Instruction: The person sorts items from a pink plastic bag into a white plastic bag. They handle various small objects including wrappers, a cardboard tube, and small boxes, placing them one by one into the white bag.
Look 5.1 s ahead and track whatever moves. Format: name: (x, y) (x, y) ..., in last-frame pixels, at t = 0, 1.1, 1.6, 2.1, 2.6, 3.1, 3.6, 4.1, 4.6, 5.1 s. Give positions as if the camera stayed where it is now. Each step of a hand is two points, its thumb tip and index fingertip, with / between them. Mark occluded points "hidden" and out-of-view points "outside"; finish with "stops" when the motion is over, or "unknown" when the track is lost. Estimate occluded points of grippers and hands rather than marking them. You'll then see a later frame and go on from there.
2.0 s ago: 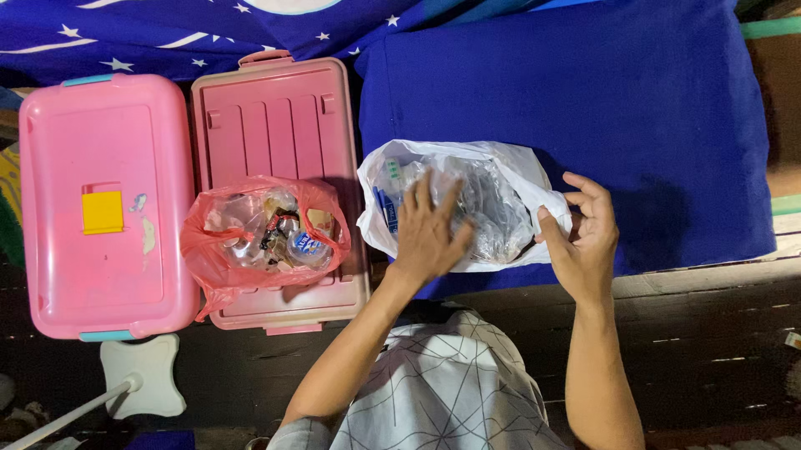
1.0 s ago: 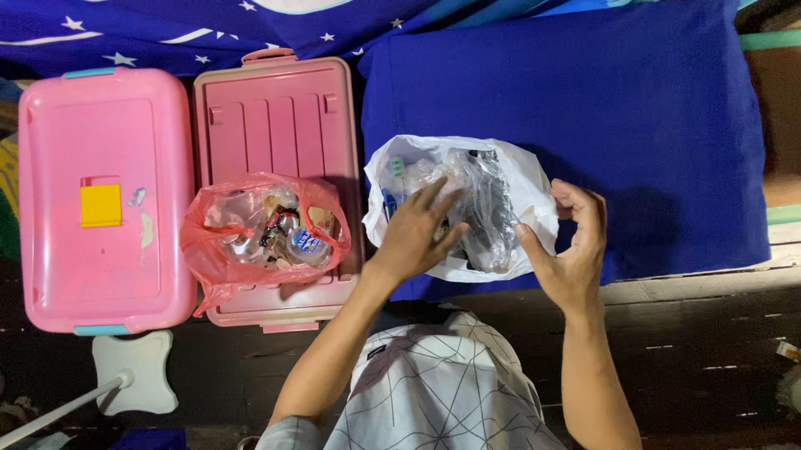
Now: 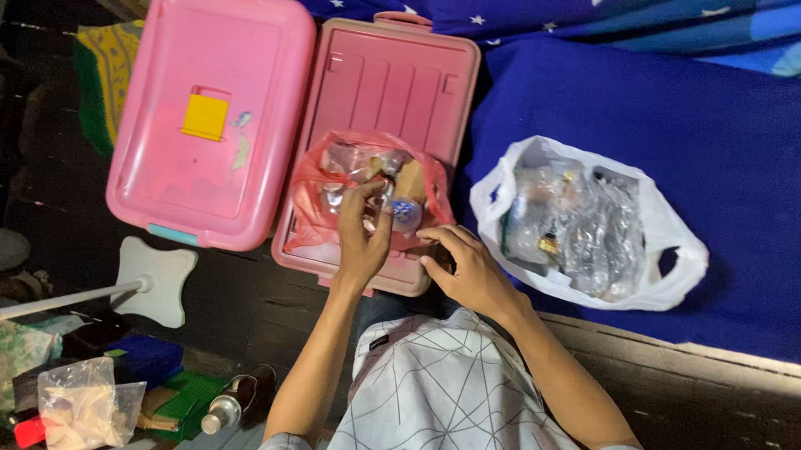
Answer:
crumpled red, white and black wrappers with cardboard scraps: (379, 198) (379, 198) (364, 194) (353, 195) (354, 207) (377, 220) (463, 232) (539, 235) (563, 214) (556, 208)
left hand: (388, 208)/(383, 185) (357, 216)/(339, 181) (351, 207)/(344, 200) (327, 202)/(325, 198) (318, 210)/(320, 197) (352, 221)/(372, 190) (425, 214)/(436, 175) (493, 201)/(515, 173) (519, 196)/(530, 156) (514, 205)/(510, 150)
right hand: (426, 262)/(424, 235) (370, 213)/(374, 187) (370, 219)/(377, 184) (358, 204)/(377, 173) (359, 202)/(372, 170) (382, 222)/(388, 168) (481, 225)/(499, 211) (566, 232)/(575, 211) (593, 207)/(618, 202) (576, 216)/(612, 189)

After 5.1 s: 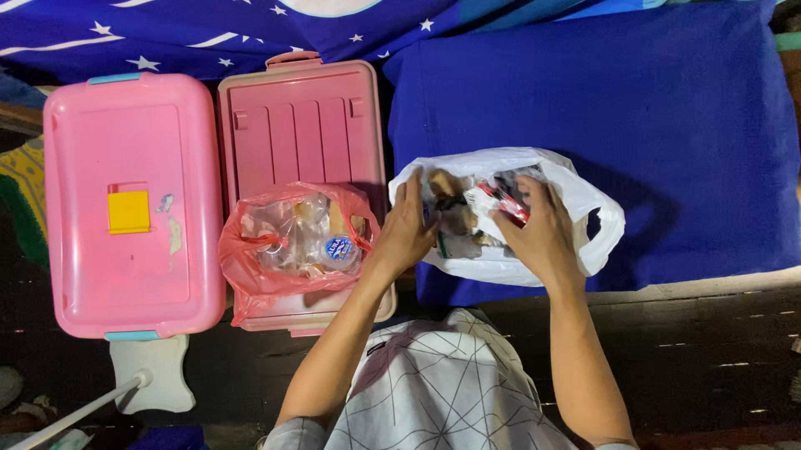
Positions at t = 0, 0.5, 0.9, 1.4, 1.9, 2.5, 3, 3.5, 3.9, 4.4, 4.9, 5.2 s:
clear plastic cup with blue label: (338, 249) (338, 249) (338, 249) (338, 249) (338, 249) (338, 249) (337, 252) (339, 252) (315, 243) (332, 236) (409, 219) (443, 208)
left hand: (437, 217)/(416, 167) (459, 229)/(457, 213) (462, 232)/(461, 210) (452, 229)/(458, 212) (393, 230)/(393, 205) (294, 267)/(288, 245) (306, 279)/(301, 248) (306, 275)/(305, 251) (279, 261)/(279, 243) (286, 260)/(290, 238) (371, 237)/(368, 222) (399, 221)/(398, 207)
right hand: (495, 212)/(520, 176) (494, 220)/(498, 206) (493, 217)/(498, 206) (500, 209)/(495, 203) (457, 226)/(454, 203) (313, 276)/(303, 256) (347, 264)/(330, 236) (343, 270)/(340, 237) (303, 270)/(306, 229) (325, 263)/(334, 216) (412, 243)/(424, 215) (460, 223)/(468, 202)

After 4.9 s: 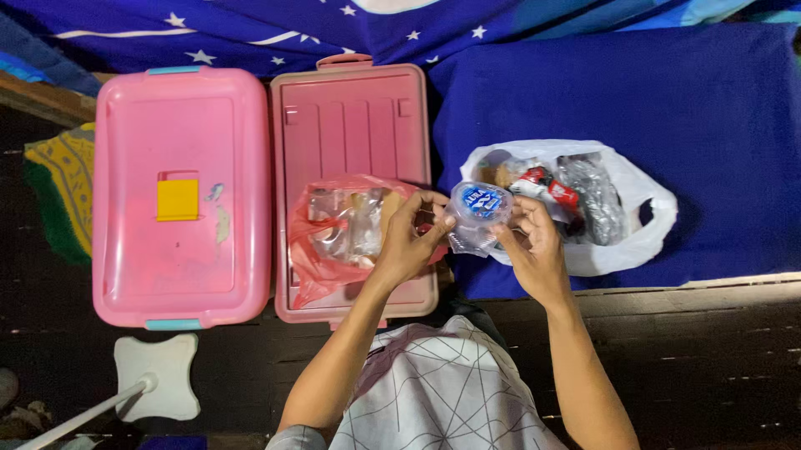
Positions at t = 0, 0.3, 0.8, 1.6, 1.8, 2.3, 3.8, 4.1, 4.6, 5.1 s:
clear plastic cup with blue label: (478, 209) (513, 198) (509, 184) (500, 178) stops
small bottle with round white top: hidden hidden hidden hidden hidden hidden (324, 237) (328, 236) (338, 245) (365, 248)
left hand: (453, 221)/(449, 207) (487, 204)/(485, 191) (490, 207)/(488, 181) (494, 205)/(491, 180) (492, 207)/(488, 180) (414, 223)/(415, 197) (301, 272)/(293, 255) (296, 266)/(291, 247) (300, 265)/(295, 253) (329, 267)/(326, 232)
right hand: (493, 227)/(505, 202) (534, 211)/(540, 193) (530, 195)/(536, 181) (504, 203)/(513, 173) (510, 202)/(517, 178) (465, 225)/(463, 203) (315, 258)/(312, 218) (311, 253)/(313, 224) (315, 266)/(317, 236) (342, 270)/(340, 234)

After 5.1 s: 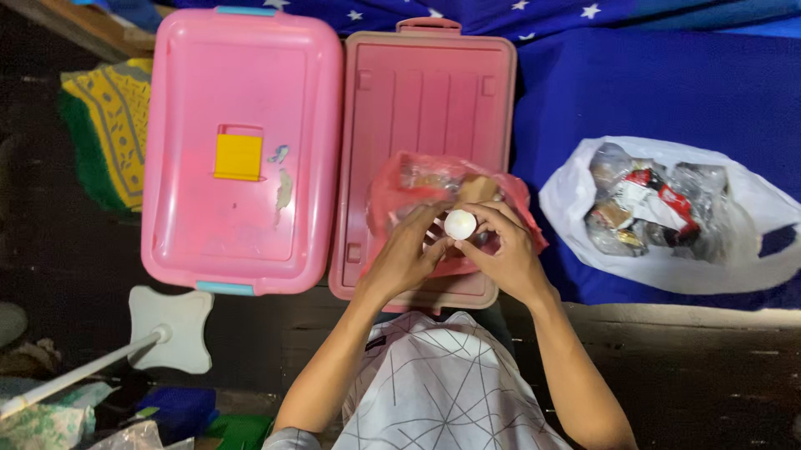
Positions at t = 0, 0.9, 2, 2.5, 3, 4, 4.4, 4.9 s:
small bottle with round white top: (459, 225) (625, 215) (624, 200) (622, 207) stops
clear plastic packaging tray: (423, 202) (423, 202) (423, 202) (423, 202) (423, 202) (410, 225) (418, 226) (445, 243)
left hand: (453, 241)/(450, 203) (636, 235)/(648, 207) (628, 214)/(641, 191) (560, 212)/(562, 195) (433, 239)/(425, 217) (395, 237)/(379, 220) (400, 234)/(391, 211) (421, 241)/(422, 220)
right hand: (458, 245)/(463, 207) (639, 237)/(657, 206) (644, 208)/(652, 188) (606, 225)/(610, 205) (463, 262)/(459, 241) (415, 231)/(423, 203) (434, 216)/(443, 200) (483, 209)/(459, 218)

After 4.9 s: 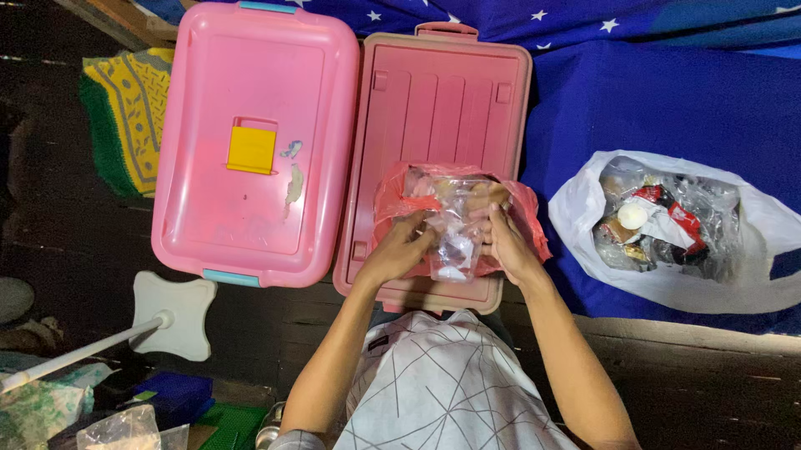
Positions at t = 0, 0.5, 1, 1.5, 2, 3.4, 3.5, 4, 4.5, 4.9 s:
clear plastic packaging tray: (456, 238) (469, 244) (528, 235) (630, 233) (703, 233) (738, 230) (742, 226) (730, 219) stops
left hand: (433, 232)/(435, 213) (474, 258)/(436, 211) (547, 269)/(518, 190) (614, 282)/(604, 198) (685, 266)/(677, 204) (747, 281)/(752, 220) (748, 281)/(761, 227) (698, 244)/(721, 219) (698, 239)/(714, 213) (632, 222)/(643, 202)
right hand: (495, 206)/(471, 214) (514, 226)/(487, 219) (564, 231)/(527, 231) (651, 250)/(636, 213) (720, 259)/(695, 249) outside outside (728, 262)/(798, 222) (739, 250)/outside (708, 236)/(759, 203)

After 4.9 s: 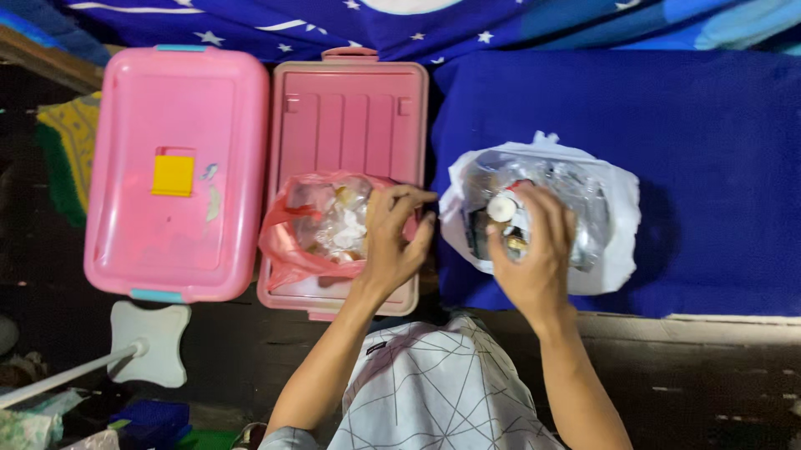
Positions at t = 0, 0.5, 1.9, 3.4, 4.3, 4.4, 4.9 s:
brown cardboard tube: (377, 229) (377, 229) (383, 217) (356, 249) (371, 222) (385, 223) (482, 223)
left hand: (427, 219)/(429, 200) (339, 236)/(338, 218) (338, 253)/(338, 232) (331, 272)/(338, 230) (327, 261)/(344, 218) (342, 257)/(362, 211) (450, 258)/(449, 211)
right hand: (494, 226)/(516, 191) (350, 271)/(346, 247) (369, 241)/(400, 211) (346, 274)/(358, 229) (378, 246)/(392, 208) (391, 246)/(405, 208) (490, 252)/(507, 224)

